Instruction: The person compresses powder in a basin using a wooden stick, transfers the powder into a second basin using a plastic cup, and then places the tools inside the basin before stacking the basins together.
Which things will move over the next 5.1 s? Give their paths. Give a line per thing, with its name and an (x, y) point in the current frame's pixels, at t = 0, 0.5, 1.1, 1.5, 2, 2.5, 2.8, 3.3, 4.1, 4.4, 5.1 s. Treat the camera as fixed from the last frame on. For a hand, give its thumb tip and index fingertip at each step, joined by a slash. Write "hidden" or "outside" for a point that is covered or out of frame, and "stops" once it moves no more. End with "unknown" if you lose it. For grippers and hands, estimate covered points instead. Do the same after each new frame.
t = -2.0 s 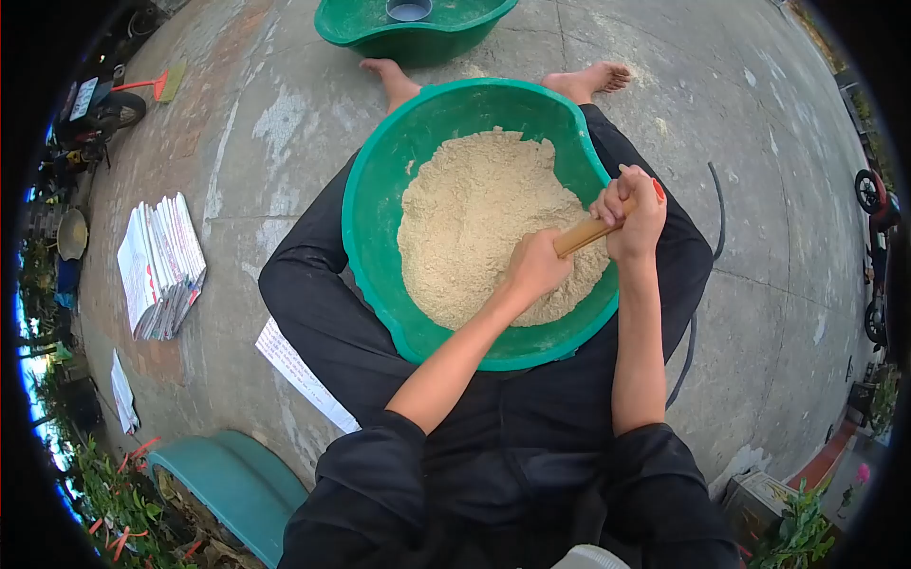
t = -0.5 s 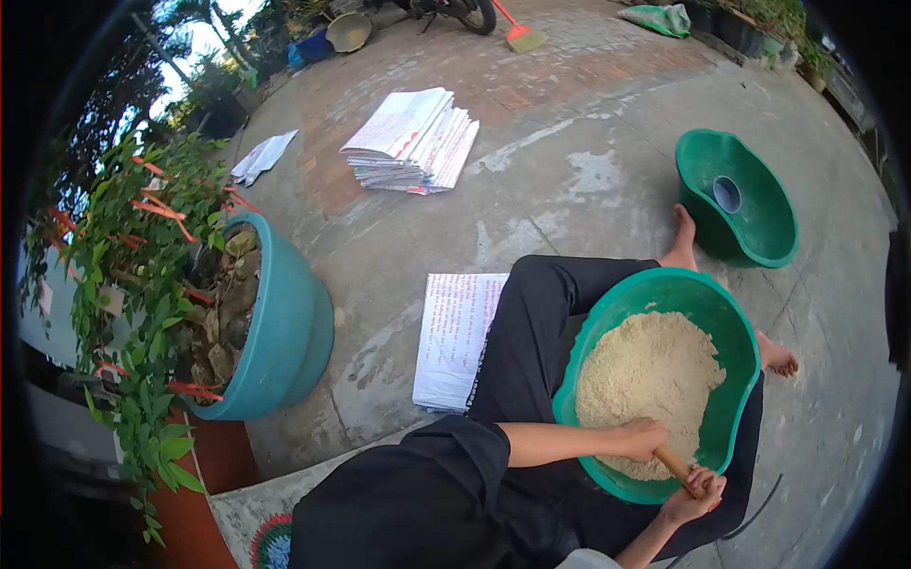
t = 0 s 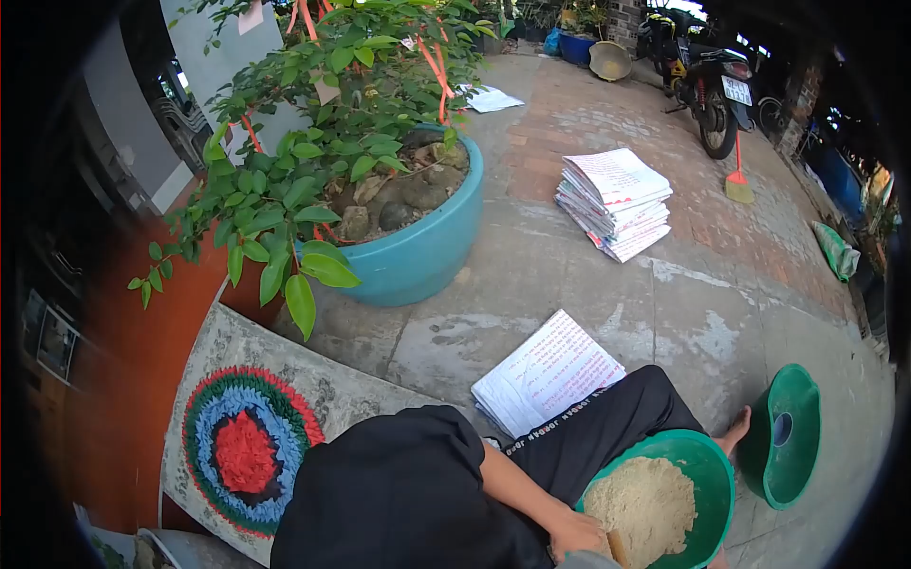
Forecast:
wooden-colored stick with orange end: (615, 564) (618, 557) outside outside outside outside outside outside outside outside outside

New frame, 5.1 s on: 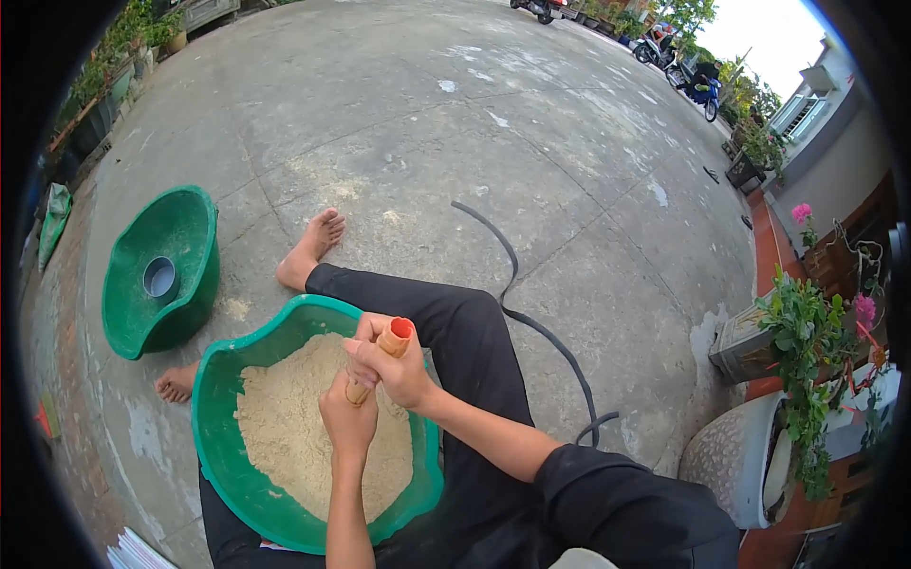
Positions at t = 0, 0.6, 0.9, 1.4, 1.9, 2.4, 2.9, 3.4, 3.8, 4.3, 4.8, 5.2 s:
wooden-colored stick with orange end: (359, 390) (346, 400) (364, 419) (332, 454) (355, 458) (337, 463) (343, 474) (364, 475) (353, 475) (355, 474) (397, 468) (339, 470)
left hand: (368, 377)/(362, 384) (353, 405)/(351, 412) (377, 408)/(371, 406) (339, 433)/(332, 434) (378, 450)/(377, 450) (356, 445)/(351, 453) (345, 427)/(342, 437) (377, 459)/(370, 464) (362, 441)/(355, 444) (367, 439)/(358, 439) (394, 458)/(381, 450) (357, 455)/(334, 444)
right hand: (349, 344)/(369, 355) (320, 351)/(340, 358) (342, 373)/(363, 384) (307, 472)/(333, 465) (299, 420)/(330, 429) (325, 528)/(342, 521) (309, 494)/(333, 484) (345, 550)/(369, 527) (316, 511)/(345, 495) (322, 503)/(349, 491) (354, 494)/(392, 487) (312, 481)/(338, 481)

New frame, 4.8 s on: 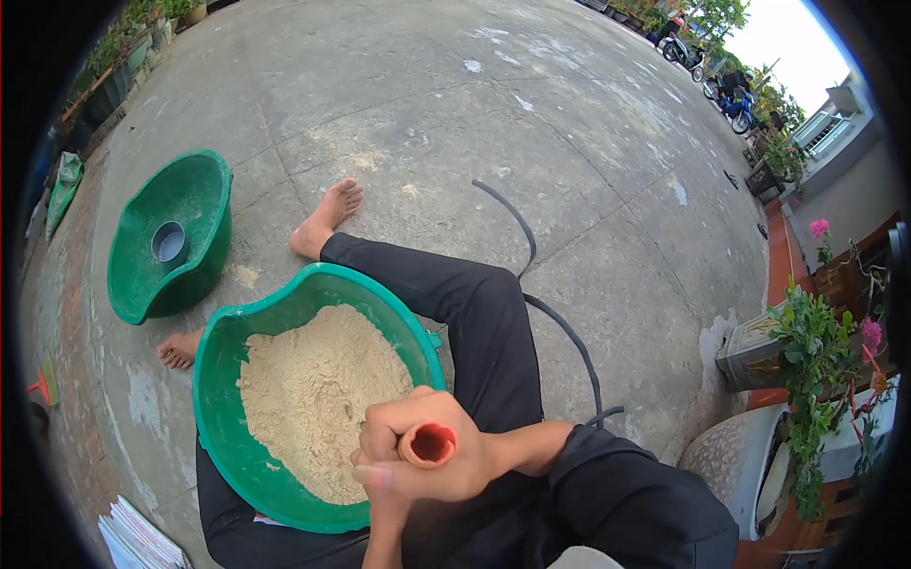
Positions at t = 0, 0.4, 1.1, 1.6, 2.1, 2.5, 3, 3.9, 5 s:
wooden-colored stick with orange end: (406, 448) (341, 446) (349, 422) (314, 432) (263, 423) (318, 392) (307, 366) (335, 383) (368, 388)
left hand: (401, 437)/(388, 428) (360, 431)/(337, 419) (373, 422)/(369, 419) (326, 419)/(304, 404) (290, 408)/(274, 395) (339, 385)/(334, 379) (319, 366)/(313, 369) (350, 390)/(342, 395) (392, 370)/(384, 375)
right hand: (362, 475)/(404, 469) (315, 457)/(342, 458) (310, 394)/(335, 405) (319, 512)/(339, 506) (233, 440)/(246, 431) (262, 349)/(284, 359) (285, 309)/(301, 318) (296, 311)/(315, 317) (305, 313)/(330, 330)

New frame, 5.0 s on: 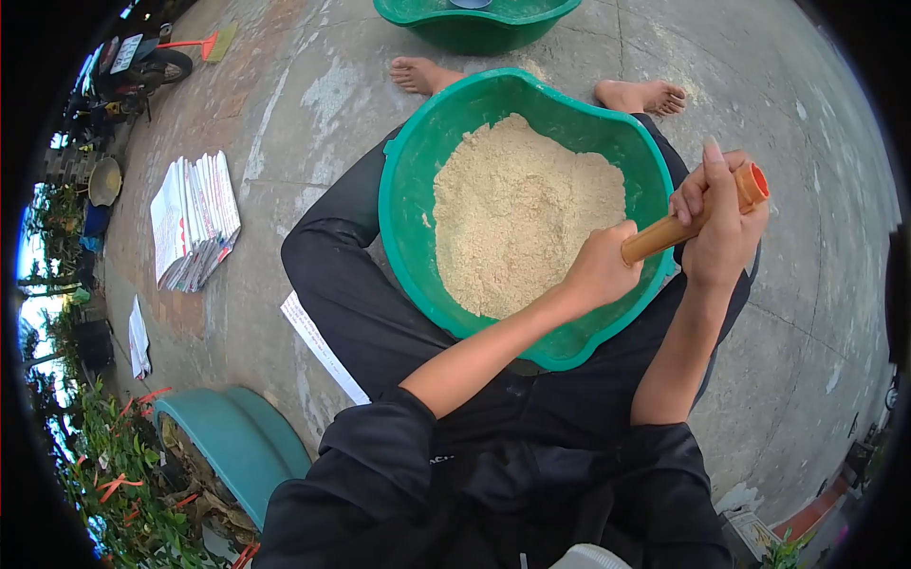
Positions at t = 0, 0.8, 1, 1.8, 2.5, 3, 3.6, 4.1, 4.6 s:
wooden-colored stick with orange end: (641, 245) (609, 248) (573, 224) (544, 217) (530, 210) (539, 145) (604, 185) (568, 194) (617, 173)
left hand: (640, 251)/(630, 249) (606, 271)/(601, 264) (570, 234)/(564, 229) (534, 224)/(532, 215) (521, 219)/(520, 211) (551, 144)/(536, 137) (587, 191)/(580, 186) (547, 205)/(542, 199) (623, 173)/(613, 170)
right hand: (709, 149)/(712, 181) (667, 144)/(675, 178) (609, 157)/(618, 178) (592, 182)/(596, 202) (577, 166)/(583, 185) (549, 154)/(562, 170) (690, 137)/(691, 163) (625, 138)/(629, 153) (653, 149)/(657, 167)

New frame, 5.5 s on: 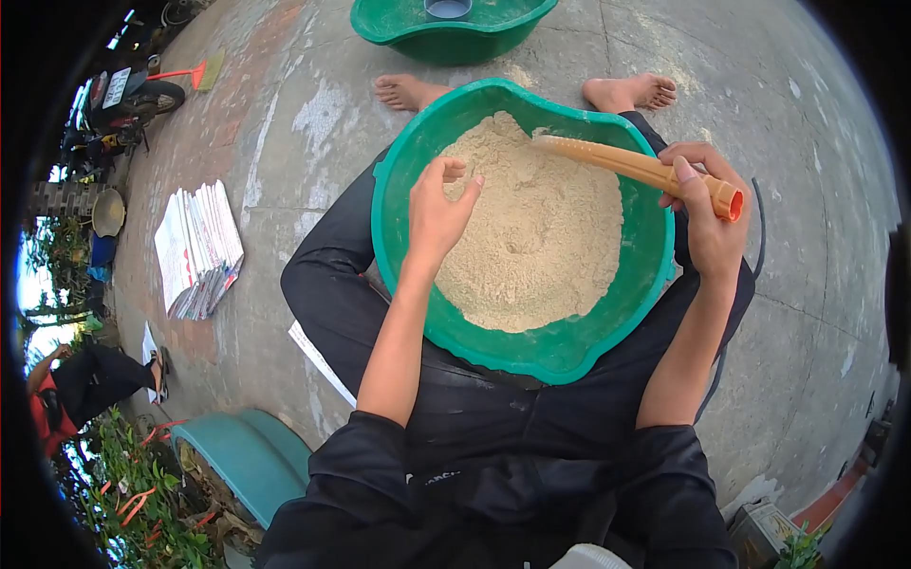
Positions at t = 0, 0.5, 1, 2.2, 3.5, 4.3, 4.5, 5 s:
wooden-colored stick with orange end: (629, 164) (632, 178) (655, 161) (639, 178) (635, 239) (700, 179) (796, 244) (861, 342)
left hand: (481, 181)/(461, 168) (495, 199)/(480, 180) (498, 201)/(485, 184) (484, 200)/(473, 187) (480, 204)/(468, 192) (451, 170)/(454, 159) (443, 161)/(436, 139) (576, 312)/(566, 261)
right hand: (676, 162)/(668, 164) (688, 156)/(678, 170) (731, 154)/(709, 164) (740, 159)/(715, 166) (722, 185)/(712, 188) (830, 232)/(816, 217) (870, 379)/(862, 349) (643, 310)/(657, 304)

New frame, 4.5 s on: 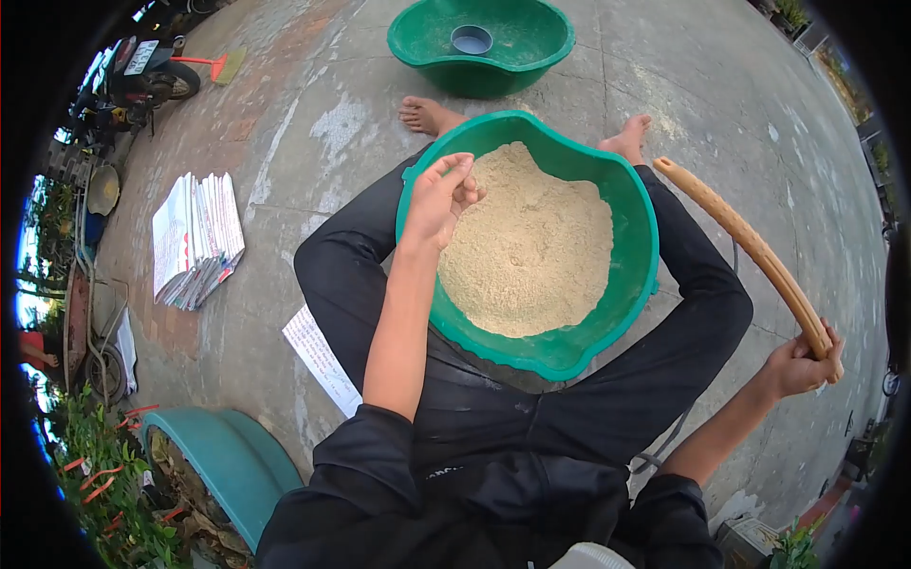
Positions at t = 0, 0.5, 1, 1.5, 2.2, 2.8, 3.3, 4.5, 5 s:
wooden-colored stick with orange end: (762, 253) (831, 338) (754, 375) (739, 359) (731, 319) stops
green basin of powder: (527, 243) (527, 243) (547, 220) (590, 189) (583, 198) (605, 204) (626, 214) (622, 229) (641, 218)
green basin without powder: (480, 43) (480, 43) (480, 43) (480, 43) (480, 43) (470, 58) (425, 141) (415, 176) (415, 176)
gray-blue plastic cup: (471, 40) (471, 40) (471, 40) (471, 40) (471, 40) (464, 60) (411, 141) (357, 200) (399, 140)
left hand: (477, 170)/(468, 153) (577, 309)/(568, 267) (584, 346)/(610, 316) (611, 308)/(621, 283) (463, 87)/(491, 55) (424, 96)/(434, 92) (404, 234)/(414, 216) (384, 181)/(395, 181) (422, 97)/(440, 92)
right hand: (840, 348)/(828, 325) (627, 325)/(639, 322) (731, 395)/(739, 390) (667, 364)/(687, 365) (655, 273)/(663, 265) (666, 288)/(673, 282) (673, 311)/(682, 302) (656, 328)/(672, 315) (711, 289)/(723, 281)

